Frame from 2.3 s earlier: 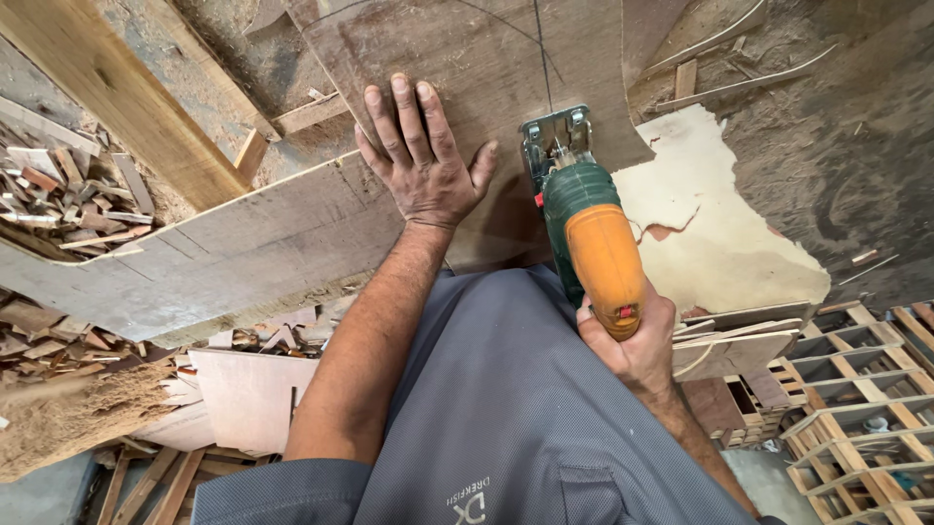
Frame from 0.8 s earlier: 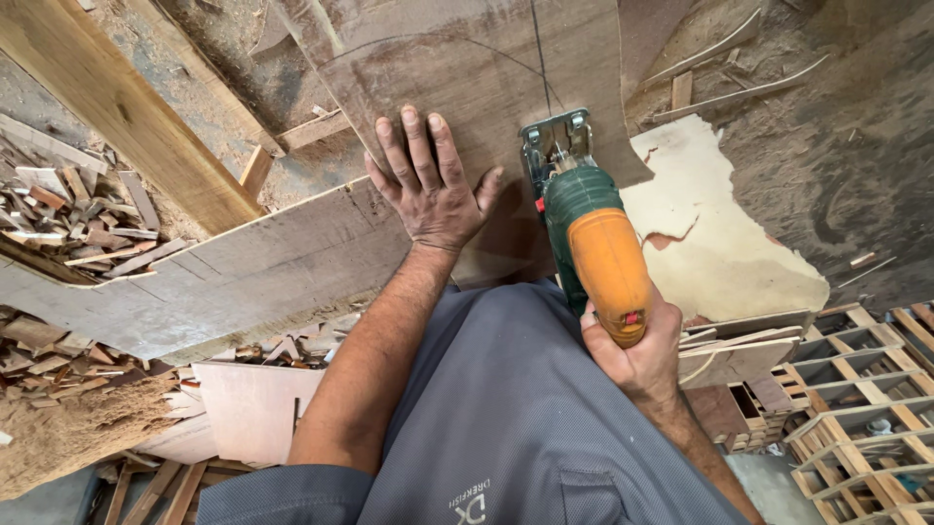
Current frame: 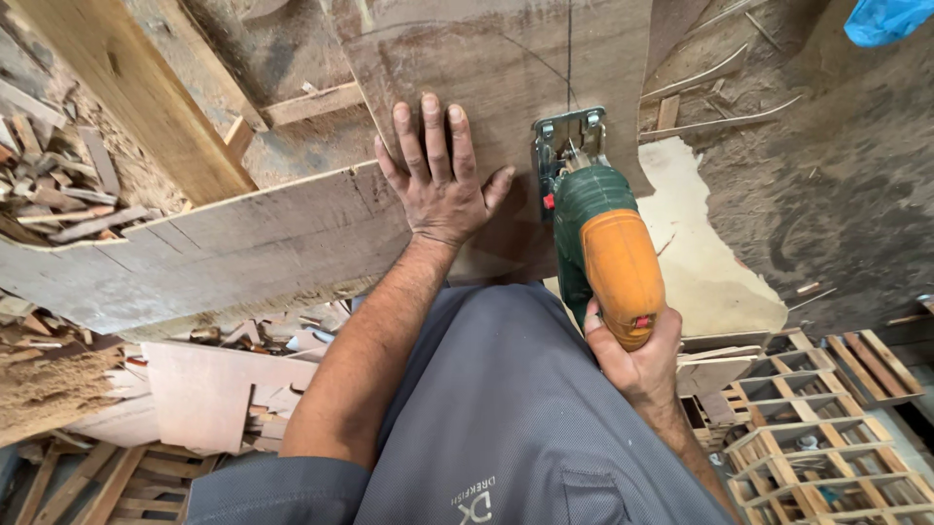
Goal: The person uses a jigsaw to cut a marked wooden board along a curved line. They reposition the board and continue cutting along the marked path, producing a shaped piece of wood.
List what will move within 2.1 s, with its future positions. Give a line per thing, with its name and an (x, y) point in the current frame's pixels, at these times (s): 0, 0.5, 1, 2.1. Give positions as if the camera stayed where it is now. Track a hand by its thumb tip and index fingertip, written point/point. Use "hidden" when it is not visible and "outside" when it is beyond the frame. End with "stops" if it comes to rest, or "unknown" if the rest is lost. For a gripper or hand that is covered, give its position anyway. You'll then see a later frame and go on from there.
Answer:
green and orange jigsaw: (601, 233) (606, 234) (610, 223) (614, 207)
right hand: (592, 318)/(595, 308) (597, 322)/(597, 311) (603, 314)/(599, 305) (607, 300)/(602, 279)

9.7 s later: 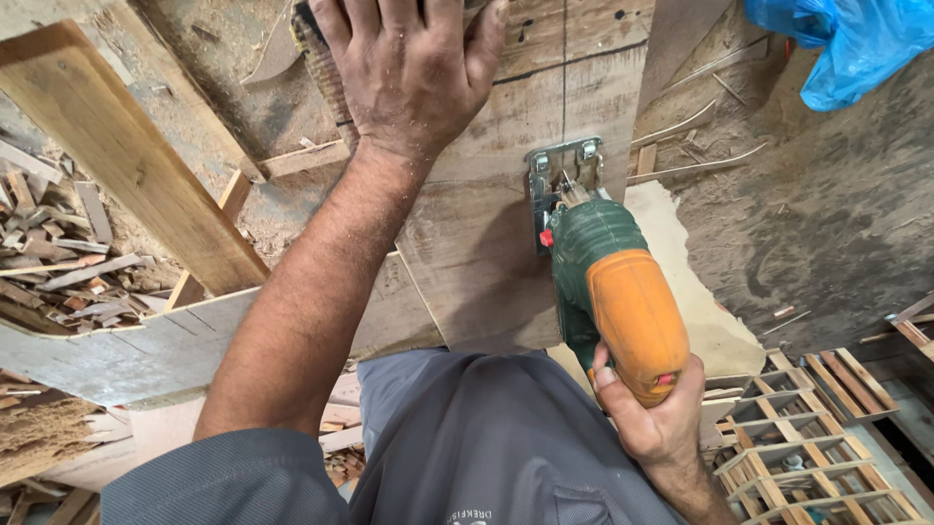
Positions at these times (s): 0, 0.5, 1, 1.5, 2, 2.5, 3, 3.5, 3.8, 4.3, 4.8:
green and orange jigsaw: (610, 271) (606, 268) (609, 264) (622, 257) (624, 250) (628, 241) (631, 236) (638, 232) (637, 230) (642, 221) (647, 221)
right hand: (604, 372)/(601, 356) (602, 372)/(600, 351) (603, 371)/(598, 350) (613, 364)/(609, 348) (620, 356)/(624, 320) (625, 349)/(630, 311) (626, 346)/(633, 306) (632, 342)/(638, 304) (635, 341)/(643, 298) (641, 335)/(649, 289) (645, 337)/(661, 285)

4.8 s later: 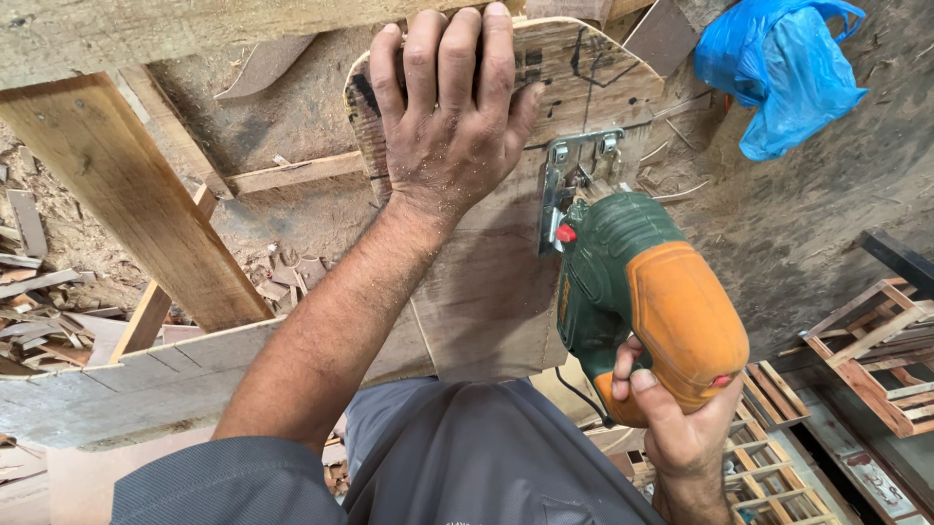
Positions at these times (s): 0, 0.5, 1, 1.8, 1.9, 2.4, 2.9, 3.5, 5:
green and orange jigsaw: (641, 268) (645, 262) (654, 253) (665, 227) (666, 226) (678, 218) (684, 207) (686, 197) (701, 180)
right hand: (641, 371)/(652, 325) (648, 367)/(658, 318) (659, 360)/(668, 309) (675, 338)/(689, 272) (678, 336)/(693, 270) (694, 331)/(706, 268) (703, 316)/(722, 247) (708, 309)/(729, 240) (731, 293)/(731, 234)

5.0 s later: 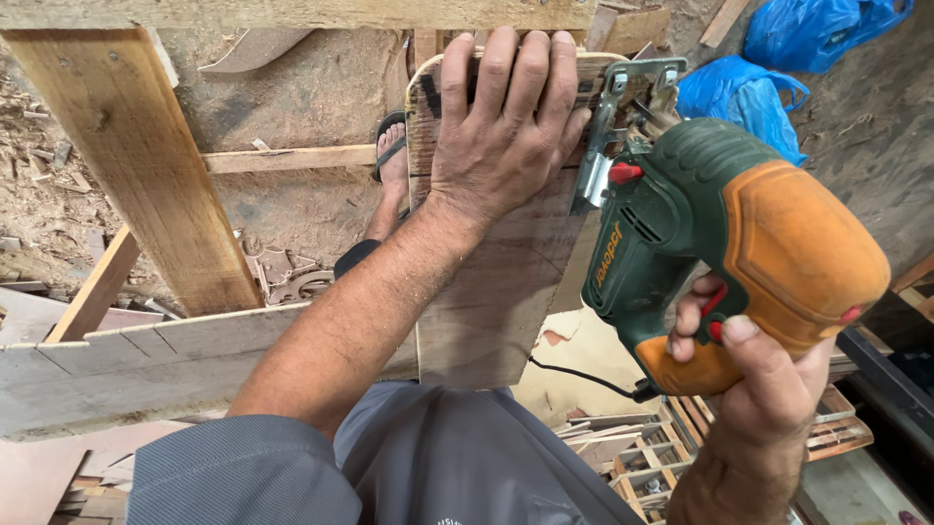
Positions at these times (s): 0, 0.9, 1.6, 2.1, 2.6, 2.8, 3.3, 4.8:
green and orange jigsaw: (719, 223) (745, 215) (756, 204) (760, 190) (782, 167) (760, 200) (751, 198) (557, 369)
left hand: (565, 112)/(555, 44) (571, 107)/(557, 38) (567, 104)/(557, 39) (569, 102)/(557, 35) (574, 94)/(556, 32) (577, 95)/(556, 31) (569, 100)/(554, 35) unknown
right hand: (741, 326)/(739, 273) (773, 326)/(760, 260) (786, 313)/(777, 235) (783, 309)/(780, 243) (802, 292)/(789, 222) (777, 315)/(769, 245) (766, 308)/(768, 252) (562, 391)/(553, 388)

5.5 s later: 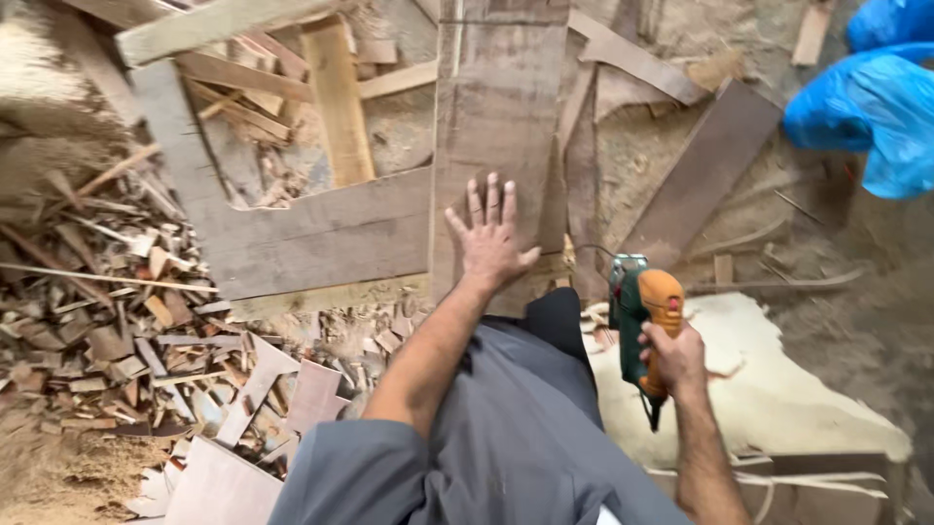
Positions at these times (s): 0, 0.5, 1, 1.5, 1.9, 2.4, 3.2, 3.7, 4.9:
green and orange jigsaw: (645, 318) (636, 321) (570, 321) (484, 199) (476, 187) (485, 209) (490, 216) (489, 210) (490, 200)
marked plywood board: (499, 131) (451, 128) (439, 107) (434, 129) (421, 97) (427, 91) (434, 106) (432, 103) (427, 89)
left hand: (538, 248)/(506, 178) (466, 204)/(413, 149) (405, 102)/(384, 98) (395, 109)/(368, 100) (458, 141)/(372, 77) (458, 143)/(374, 78) (453, 163)/(379, 92) (452, 159)/(381, 91) (436, 125)/(383, 85)
right hand: (649, 325)/(648, 326) (640, 341)/(641, 339) (576, 356)/(577, 339) (479, 241)/(484, 234) (458, 239)/(463, 235) (451, 264)/(466, 246) (462, 271)/(471, 255) (460, 266)/(468, 249) (462, 257)/(472, 240)

